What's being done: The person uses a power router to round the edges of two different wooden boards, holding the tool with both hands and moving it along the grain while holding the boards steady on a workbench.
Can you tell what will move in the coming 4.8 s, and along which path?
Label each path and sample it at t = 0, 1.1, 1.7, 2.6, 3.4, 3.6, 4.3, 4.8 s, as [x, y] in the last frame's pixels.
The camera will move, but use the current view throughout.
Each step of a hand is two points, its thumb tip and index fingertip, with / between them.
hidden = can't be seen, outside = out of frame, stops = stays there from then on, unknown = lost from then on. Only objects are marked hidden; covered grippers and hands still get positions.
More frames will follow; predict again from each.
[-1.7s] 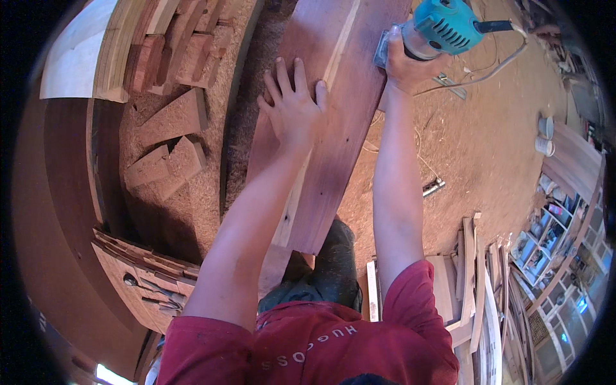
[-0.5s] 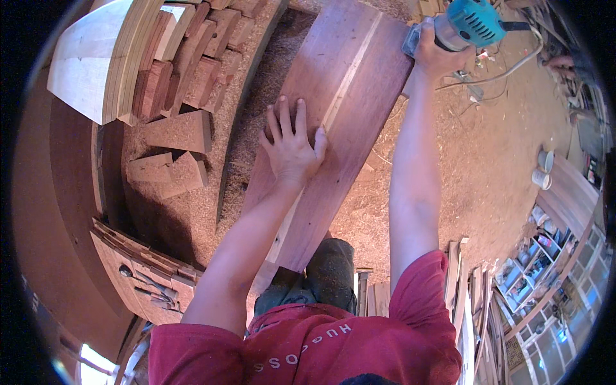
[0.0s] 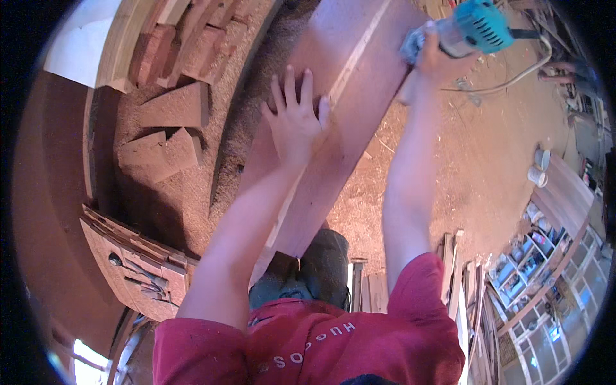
teal power router: [466, 32] [378, 198] [401, 107] [326, 270] [301, 295] [310, 284] [384, 189] [430, 109]
left hand: [325, 99]/[305, 72] [325, 90]/[304, 64] [328, 90]/[306, 63] [329, 88]/[307, 59] [329, 88]/[308, 60] [328, 89]/[307, 60] [327, 90]/[305, 62] [325, 92]/[303, 65]
right hand: [424, 25]/[471, 38] [338, 182]/[369, 175] [394, 86]/[440, 91] [333, 247]/[329, 230] [294, 280]/[311, 266] [303, 274]/[320, 256] [339, 174]/[387, 167] [378, 99]/[437, 95]

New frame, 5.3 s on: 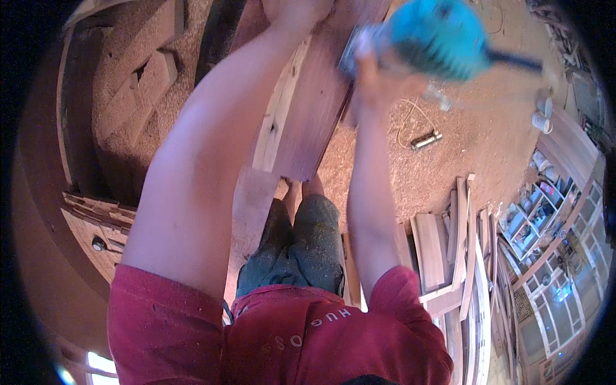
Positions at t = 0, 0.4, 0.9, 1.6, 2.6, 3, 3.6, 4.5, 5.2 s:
teal power router: [422, 42] [316, 242] [346, 200] [323, 221] [321, 232] [336, 206] [372, 113] outside outside
right hand: [351, 43]/[408, 34] [306, 215]/[337, 207] [321, 155]/[342, 139] [315, 179]/[334, 159] [307, 210]/[338, 199] [331, 183]/[355, 164] [393, 89]/[379, 74] outside outside

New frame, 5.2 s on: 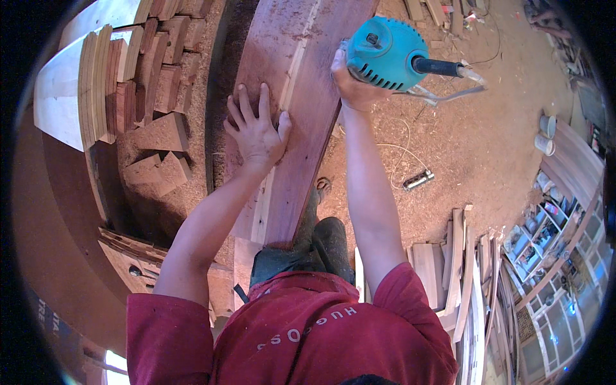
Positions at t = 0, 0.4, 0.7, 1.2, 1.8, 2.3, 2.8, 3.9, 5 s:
teal power router: [380, 55] [390, 35] [395, 22] [405, 4] outside outside outside [422, 224] [423, 279]
reddish wooden board with pale stripe: [289, 111] [289, 111] [289, 111] [289, 111] [289, 111] [289, 111] [289, 111] [282, 107] outside
left hand: [284, 114]/[263, 85] [286, 114]/[264, 84] [286, 114]/[265, 84] [288, 116]/[267, 86] [288, 116]/[266, 86] [289, 117]/[267, 86] [285, 118]/[264, 87] [377, 6]/outside unknown
right hand: [337, 55]/[389, 43] [346, 35]/[389, 27] [350, 22]/[395, 15] [349, 3]/outside outside outside outside [428, 217]/[420, 212] [433, 280]/[432, 269]

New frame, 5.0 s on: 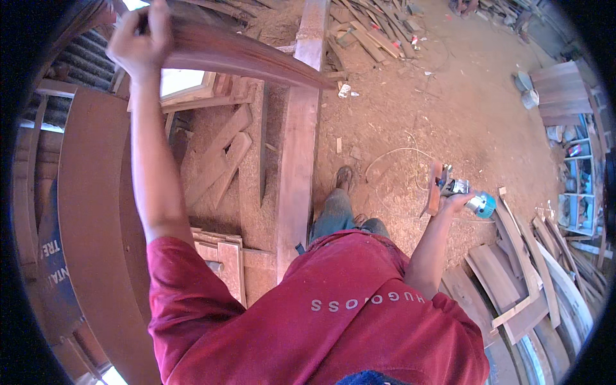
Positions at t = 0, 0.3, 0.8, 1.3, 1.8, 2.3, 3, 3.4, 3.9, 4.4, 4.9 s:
teal power router: [468, 197] [469, 215] [466, 213] [468, 190] [405, 144] [334, 118] [343, 131] [357, 138] [354, 100] [345, 67] [347, 54]
reddish wooden board with pale stripe: [231, 53] [247, 108] [304, 152] [303, 117] [314, 106] stops
left hand: [166, 4]/[155, 15] [257, 137]/[238, 132] [321, 240]/[327, 224] [324, 192]/[331, 179] [301, 107]/[289, 99] [307, 94]/[293, 89] stops
right hand: [475, 189]/[468, 183] [478, 209]/[472, 200] [470, 202]/[463, 199] [464, 182]/[458, 183] [386, 148]/[409, 147] [319, 129]/[341, 114] [324, 137]/[342, 128] [335, 141]/[352, 131] [335, 107]/[352, 96] [329, 75]/[344, 66] [332, 62]/[350, 53]

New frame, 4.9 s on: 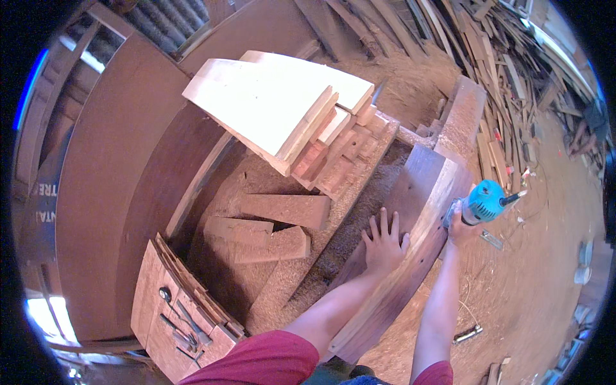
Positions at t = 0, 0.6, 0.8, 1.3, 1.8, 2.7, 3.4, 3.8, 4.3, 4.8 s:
teal power router: [478, 204] [497, 176] [498, 169] [494, 144] [468, 234] [463, 251] [487, 181] [495, 162] [503, 146] [408, 339]
right hand: [457, 204]/[482, 203] [475, 176]/[505, 178] [475, 169]/[506, 171] [476, 148]/[497, 150] [442, 234]/[472, 229] [435, 244]/[462, 238] [461, 183]/[493, 179] [470, 164]/[494, 162] [481, 148]/[507, 150] [378, 333]/[401, 323]

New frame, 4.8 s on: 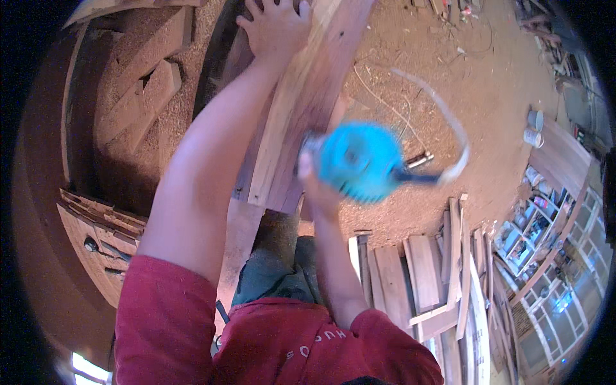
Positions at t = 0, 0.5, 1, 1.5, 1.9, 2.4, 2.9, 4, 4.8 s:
teal power router: [352, 160] [339, 177] [400, 35] [310, 252] [311, 238] [346, 165] [306, 259] [376, 105] [307, 243]
right hand: [304, 159]/[335, 138] [296, 156]/[311, 143] [345, 22]/[410, 21] [279, 230]/[303, 212] [280, 203]/[315, 186] [301, 158]/[332, 141] [283, 232]/[309, 218] [313, 93]/[367, 82] [291, 212]/[322, 194]

